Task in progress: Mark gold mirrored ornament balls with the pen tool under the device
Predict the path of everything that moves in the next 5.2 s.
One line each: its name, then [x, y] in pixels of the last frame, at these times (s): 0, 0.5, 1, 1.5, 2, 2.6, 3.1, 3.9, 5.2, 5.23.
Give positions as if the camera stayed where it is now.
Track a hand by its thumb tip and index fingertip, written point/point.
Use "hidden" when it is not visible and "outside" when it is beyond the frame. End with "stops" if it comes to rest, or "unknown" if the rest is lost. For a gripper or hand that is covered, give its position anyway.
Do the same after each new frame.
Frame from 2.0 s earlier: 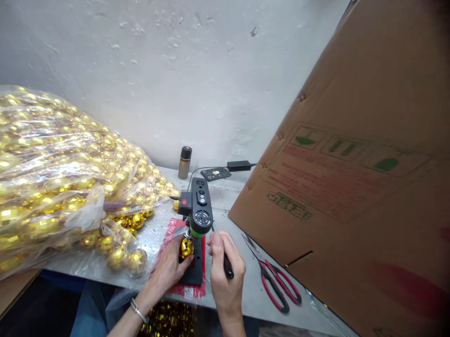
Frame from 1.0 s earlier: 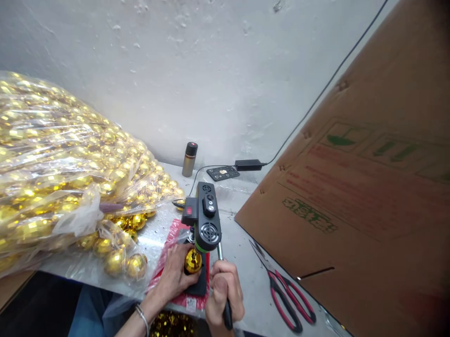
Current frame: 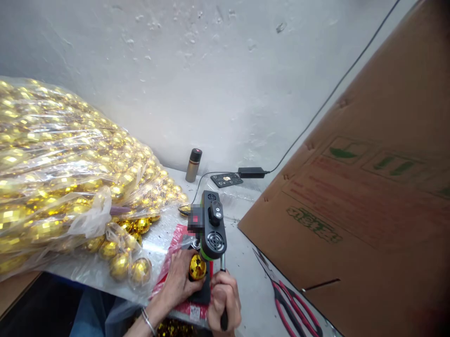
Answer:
gold mirrored ball: hidden hidden hidden [159, 227] [190, 257] [191, 257] [191, 259] [196, 264] stops
black-handled drill press lever: [224, 315] [248, 300] [237, 307] [240, 305] [245, 303] [245, 305] [245, 303] [234, 315] stops
left hand: [199, 275]/[198, 257] [195, 289]/[195, 260] [145, 221]/[144, 220] [167, 225]/[165, 219] [192, 263]/[188, 245] [194, 265]/[190, 245] [192, 269]/[192, 250] [199, 274]/[196, 252] stops
right hand: [220, 284]/[209, 292] [231, 267]/[220, 274] [227, 272]/[216, 280] [231, 269]/[219, 280] [232, 264]/[222, 279] [233, 265]/[222, 278] [233, 265]/[221, 278] [227, 279]/[216, 291] stops

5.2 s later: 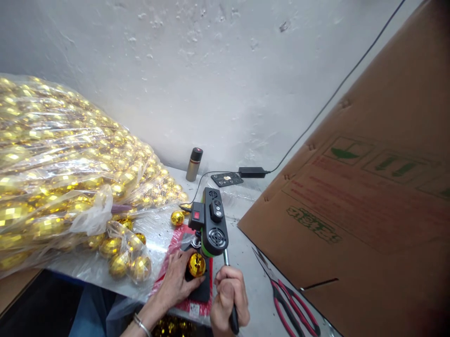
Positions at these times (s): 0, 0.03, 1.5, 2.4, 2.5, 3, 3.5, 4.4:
gold mirrored ball: [177, 219] [177, 219] [177, 220] [192, 261] [193, 264] [198, 266] stops
black-handled drill press lever: [233, 316] [233, 316] [241, 308] [248, 300] [248, 300] [235, 315] [233, 317] [231, 312]
left hand: [200, 275]/[197, 254] [200, 276]/[197, 254] [181, 241]/[178, 221] [193, 264]/[189, 245] [194, 268]/[192, 247] [199, 274]/[197, 254] [198, 275]/[198, 257] [197, 274]/[198, 252]
right hand: [225, 281]/[215, 291] [225, 281]/[215, 291] [229, 271]/[218, 280] [236, 261]/[224, 278] [236, 261]/[224, 278] [228, 276]/[217, 289] [224, 282]/[215, 293] [224, 282]/[213, 292]

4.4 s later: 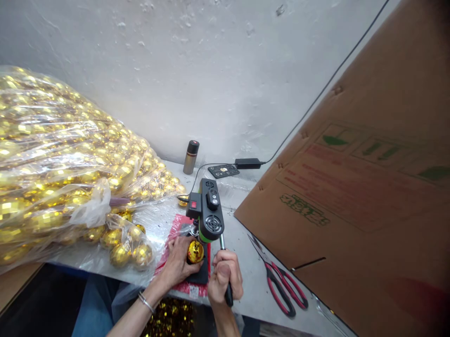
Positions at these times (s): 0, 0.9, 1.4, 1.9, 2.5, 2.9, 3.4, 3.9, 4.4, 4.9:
gold mirrored ball: [195, 252] [193, 311] hidden hidden hidden hidden hidden hidden hidden hidden
gold mirrored ball: hidden hidden [143, 223] [177, 244] [191, 252] [192, 248] [194, 251] stops
black-handled drill press lever: [228, 290] [235, 281] [233, 283] [238, 280] [238, 281] [240, 279] [239, 282] [229, 291] stops
left hand: [196, 261]/[197, 241] [169, 256]/[171, 238] [151, 227]/[148, 215] [184, 244]/[180, 232] [193, 261]/[193, 244] [197, 255]/[193, 242] [200, 255]/[197, 242] [200, 259]/[197, 245] stops
right hand: [222, 265]/[212, 274] [226, 250]/[215, 260] [225, 253]/[214, 263] [228, 247]/[217, 260] [228, 249]/[216, 260] [229, 247]/[217, 259] [229, 250]/[218, 261] [224, 262]/[212, 271] stops

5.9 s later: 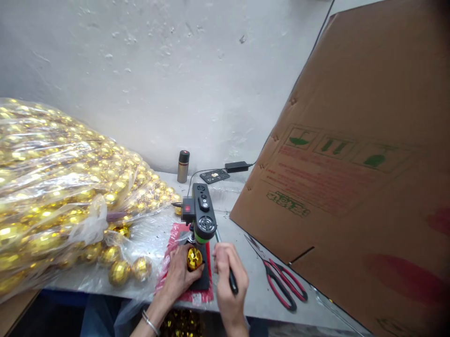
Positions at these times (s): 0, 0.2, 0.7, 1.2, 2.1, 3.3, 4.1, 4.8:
gold mirrored ball: [194, 258] [190, 286] hidden hidden hidden hidden hidden hidden
gold mirrored ball: [141, 269] [141, 269] [143, 267] [170, 255] [192, 259] [195, 258] [194, 258] [194, 267]
black-handled drill press lever: [231, 279] [231, 275] [227, 280] [229, 279] [233, 273] [228, 293] [228, 294] [238, 270]
left hand: [199, 267]/[194, 250] [193, 288]/[187, 260] [138, 260]/[145, 252] [176, 259]/[171, 243] [196, 264]/[192, 247] [198, 269]/[196, 253] [197, 269]/[197, 252] [196, 285]/[195, 258]
right hand: [221, 252]/[211, 263] [221, 247]/[212, 259] [219, 253]/[210, 265] [221, 250]/[211, 263] [222, 245]/[213, 259] [218, 266]/[211, 277] [221, 266]/[212, 278] [223, 245]/[215, 259]

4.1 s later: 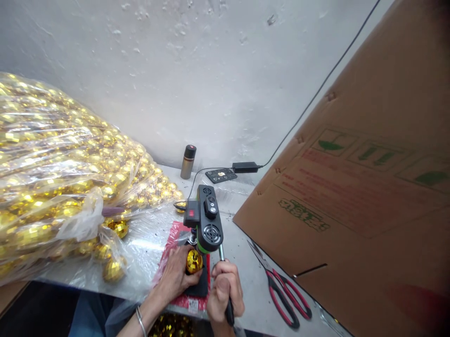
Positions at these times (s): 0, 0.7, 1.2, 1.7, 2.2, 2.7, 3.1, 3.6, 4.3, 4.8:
gold mirrored ball: [193, 261] [191, 273] hidden hidden hidden hidden hidden hidden hidden hidden
gold mirrored ball: [180, 207] [180, 207] [182, 223] [184, 242] [188, 266] [192, 261] stops
black-handled drill press lever: [229, 309] [245, 288] [235, 300] [236, 297] [241, 286] [239, 293] [233, 300] [229, 306] stops
left hand: [195, 271]/[195, 253] [192, 286]/[193, 258] unknown
right hand: [223, 276]/[212, 288] [228, 257]/[218, 270] [226, 264]/[214, 278] [228, 262]/[214, 274] [231, 251]/[219, 269] [229, 257]/[217, 273] [224, 266]/[213, 278] [223, 273]/[211, 285] stops

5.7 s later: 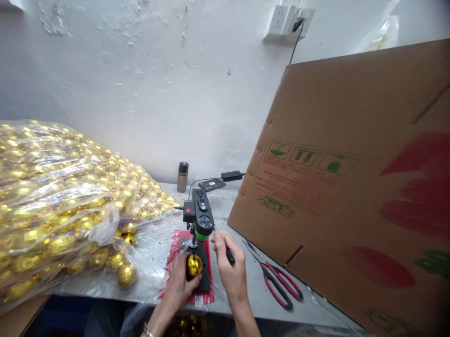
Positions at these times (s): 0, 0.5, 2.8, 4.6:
gold mirrored ball: hidden hidden [167, 248] [192, 263]
clear plastic bag of gold balls: [75, 201] [75, 201] [46, 197] [93, 194]
left hand: [194, 276]/[190, 256] [130, 286]/[115, 272] [96, 259]/[80, 252] [194, 269]/[190, 253]
right hand: [216, 238]/[211, 251] [172, 270]/[176, 256] [122, 312]/[124, 290] unknown

